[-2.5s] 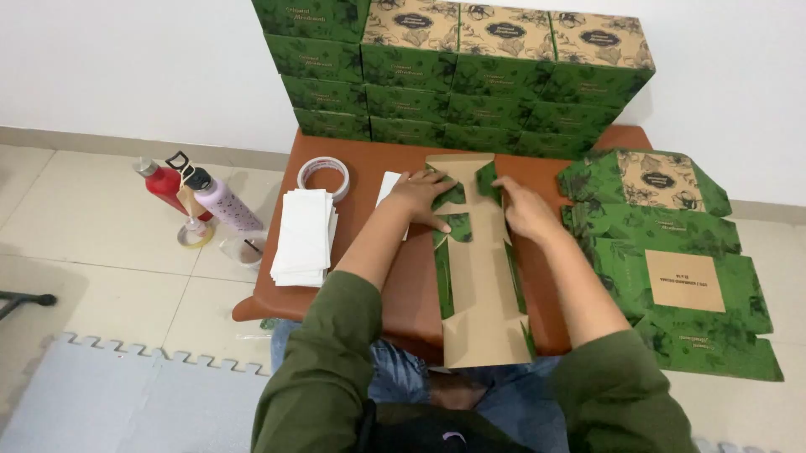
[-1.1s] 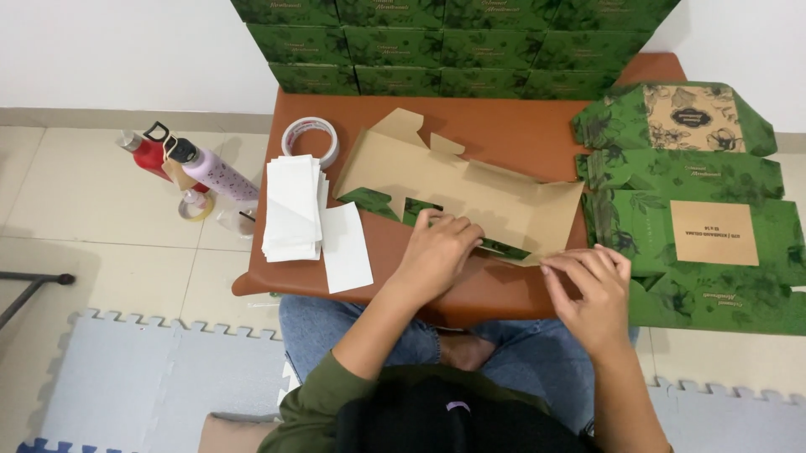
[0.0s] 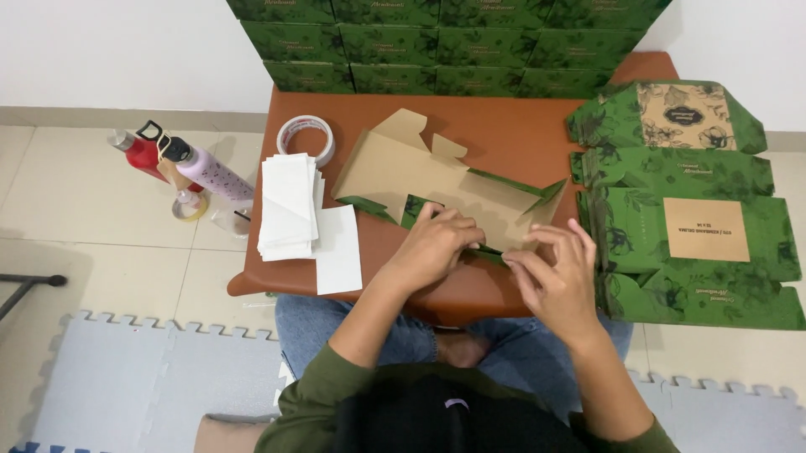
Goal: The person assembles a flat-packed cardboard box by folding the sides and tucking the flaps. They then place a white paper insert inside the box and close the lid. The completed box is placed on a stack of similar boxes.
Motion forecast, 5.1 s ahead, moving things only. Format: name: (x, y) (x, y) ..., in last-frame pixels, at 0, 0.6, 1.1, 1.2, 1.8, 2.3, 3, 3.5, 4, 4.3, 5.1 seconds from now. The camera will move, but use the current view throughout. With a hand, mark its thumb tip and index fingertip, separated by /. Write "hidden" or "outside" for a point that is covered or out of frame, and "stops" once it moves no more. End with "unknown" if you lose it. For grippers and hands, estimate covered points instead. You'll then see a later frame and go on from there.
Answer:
green and tan cardboard box: (453, 201) (491, 206) (469, 216) (465, 214) (460, 206) (463, 200) (466, 198) (463, 196) stops
left hand: (477, 240)/(477, 247) (458, 252)/(461, 264) (430, 309)/(433, 311) (407, 301)/(419, 309) (421, 287)/(415, 287) (435, 269)/(426, 272) (435, 263)/(430, 263) (445, 270)/(441, 268) (435, 285)/(445, 259) (428, 255)/(438, 252) (422, 237)/(424, 243)
right hand: (510, 259)/(511, 258) (597, 272)/(579, 257) (476, 325)/(465, 293) (480, 321)/(467, 279) (459, 260)/(461, 258) (459, 256)/(454, 256) (488, 241)/(483, 241) (471, 255)/(452, 256) (501, 273)/(496, 257) (459, 287)/(452, 274) (468, 283)/(455, 261)

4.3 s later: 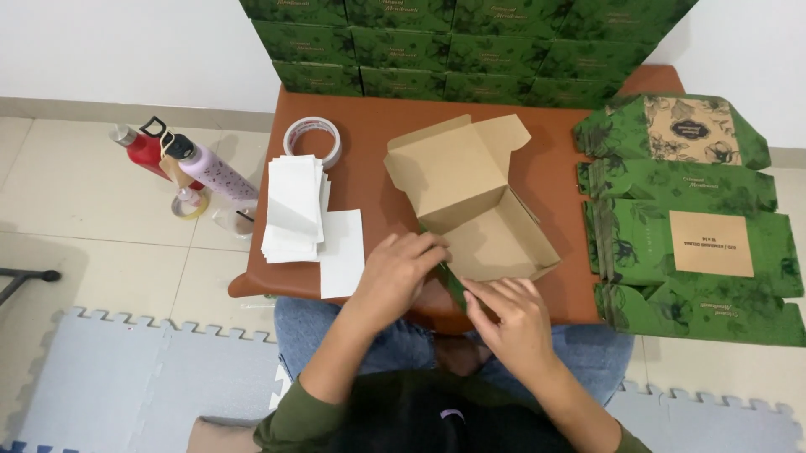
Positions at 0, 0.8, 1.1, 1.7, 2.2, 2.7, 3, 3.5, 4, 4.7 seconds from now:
green and tan cardboard box: (471, 211) (470, 208) (471, 207) (480, 204) (487, 203) (487, 203) (487, 203) (487, 203) (494, 189) (488, 211)
white paper insert: (341, 253) (341, 253) (341, 253) (341, 253) (351, 278) (458, 326) (498, 232) (486, 235) (496, 227) (471, 235)
left hand: (437, 262)/(447, 259) (431, 244)/(434, 249) (448, 261)/(447, 264) (429, 262)/(460, 236) (344, 319)/(363, 298) (402, 329)/(414, 325) (460, 226)/(465, 228) (456, 230)/(458, 232) (452, 226)/(459, 215) (428, 178)/(425, 163)
right hand: (467, 295)/(460, 282) (476, 291)/(463, 268) (470, 288)/(460, 273) (452, 278)/(454, 280) (405, 332)/(391, 321) (487, 314)/(510, 267) (528, 225)/(522, 221) (511, 230)/(506, 230) (542, 149)/(562, 134) (562, 206)/(568, 188)

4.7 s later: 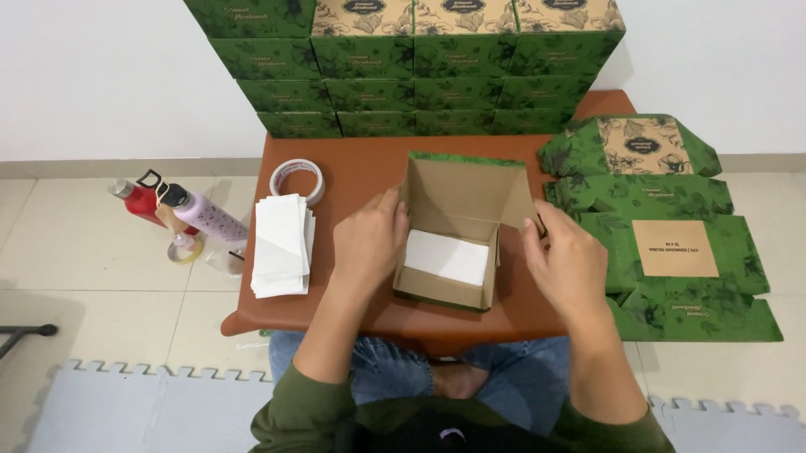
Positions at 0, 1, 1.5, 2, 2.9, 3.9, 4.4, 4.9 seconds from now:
green and tan cardboard box: (456, 234) (454, 257) (451, 262) (451, 266) (399, 64) outside outside outside
left hand: (402, 208)/(399, 195) (392, 286)/(412, 238) (404, 299)/(407, 289) (405, 307)/(403, 299) (350, 105)/(344, 92) outside (433, 279)/(423, 265) (519, 303)/(523, 258)
right hand: (526, 224)/(531, 208) (509, 295)/(490, 243) (500, 307)/(497, 296) (496, 322)/(496, 308) (463, 115)/(460, 97) (415, 11)/outside (451, 291)/(459, 251) (557, 322)/(561, 284)

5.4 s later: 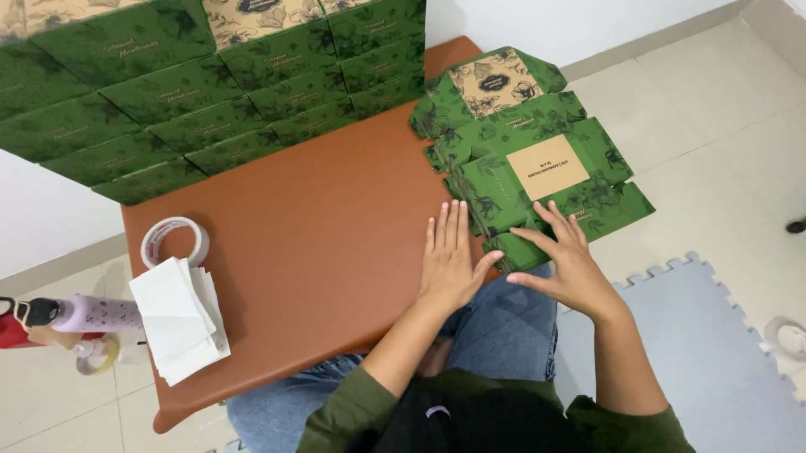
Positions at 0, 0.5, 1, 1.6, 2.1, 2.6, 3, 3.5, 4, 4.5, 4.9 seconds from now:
green and tan cardboard box blank: (533, 146) (535, 146) (588, 117) (380, 263) (350, 236) (344, 236) (343, 231) (342, 230) (344, 233) (359, 283) (361, 258)
left hand: (503, 255)/(464, 206) (508, 257)/(469, 204) (509, 264)/(461, 202) (359, 376)/(376, 347) (301, 358)/(320, 311) (314, 351)/(317, 334) (301, 299)/(268, 283) (290, 301)/(289, 291) (309, 311)/(299, 294) (289, 372)/(299, 358) (290, 301)/(266, 289)
right hand: (506, 280)/(509, 231) (553, 253)/(538, 211) (635, 221)/(650, 202) (468, 290)/(455, 292) (429, 302)/(450, 249) (419, 310)/(408, 301) (391, 262)/(386, 236) (307, 336)/(290, 290) (394, 303)/(399, 244) (473, 306)/(438, 293) (416, 249)/(426, 209)

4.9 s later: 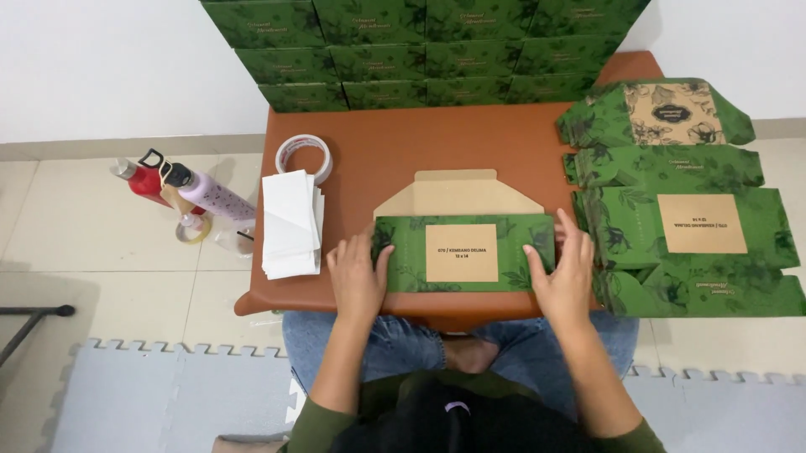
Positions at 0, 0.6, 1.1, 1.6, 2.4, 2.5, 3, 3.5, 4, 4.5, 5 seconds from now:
green and tan cardboard box blank: (462, 235) (461, 235) (460, 233) (463, 226) (461, 227) (462, 227) (463, 225) (465, 236) (424, 238) stops
left hand: (391, 247)/(374, 228) (384, 248)/(372, 229) (427, 291)/(424, 254) (445, 247)/(422, 210) (447, 248)/(422, 212) (449, 249)/(423, 212) (482, 274)/(499, 259) (407, 292)/(402, 267) (415, 307)/(403, 262) stops
right hand: (529, 248)/(561, 213) (387, 276)/(385, 236) (502, 259)/(515, 222) (480, 292)/(515, 244) (473, 214)/(495, 180) (478, 237)/(500, 201) (512, 263)/(528, 246) (571, 238)/(579, 231) (438, 306)/(437, 250) (414, 213)/(433, 177) (448, 305)/(461, 249)

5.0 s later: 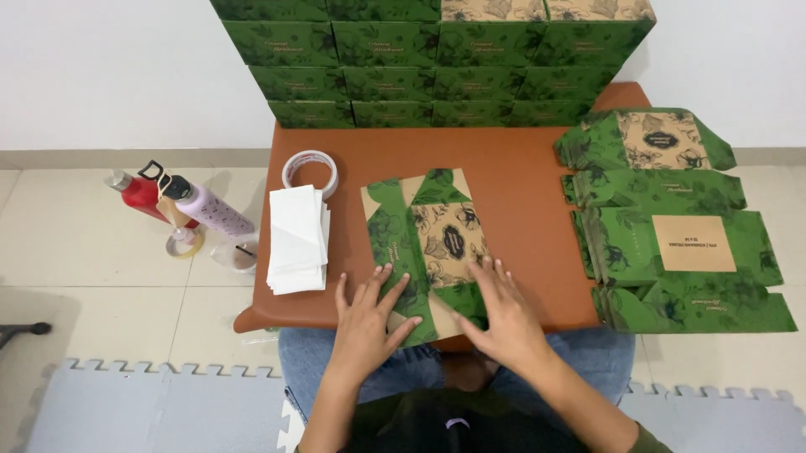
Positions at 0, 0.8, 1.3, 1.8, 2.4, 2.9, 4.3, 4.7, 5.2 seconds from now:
green and tan cardboard box blank: (428, 252) (456, 189) (462, 197) (463, 203) (463, 204) (458, 204) (453, 204) stops
left hand: (421, 318)/(409, 279) (452, 265)/(466, 227) (427, 284)/(436, 286) (473, 308)/(463, 286) (499, 279)/(473, 243) (496, 282)/(470, 234) (497, 278)/(481, 247) (495, 278)/(480, 245) (489, 284)/(464, 246)
right hand: (454, 319)/(468, 263) (510, 139)/(545, 101) (532, 275)/(522, 277) (524, 316)/(504, 292) (512, 287)/(511, 268) (510, 290)/(505, 260) (489, 211)/(485, 187) (471, 193)/(476, 165) (500, 295)/(502, 257)

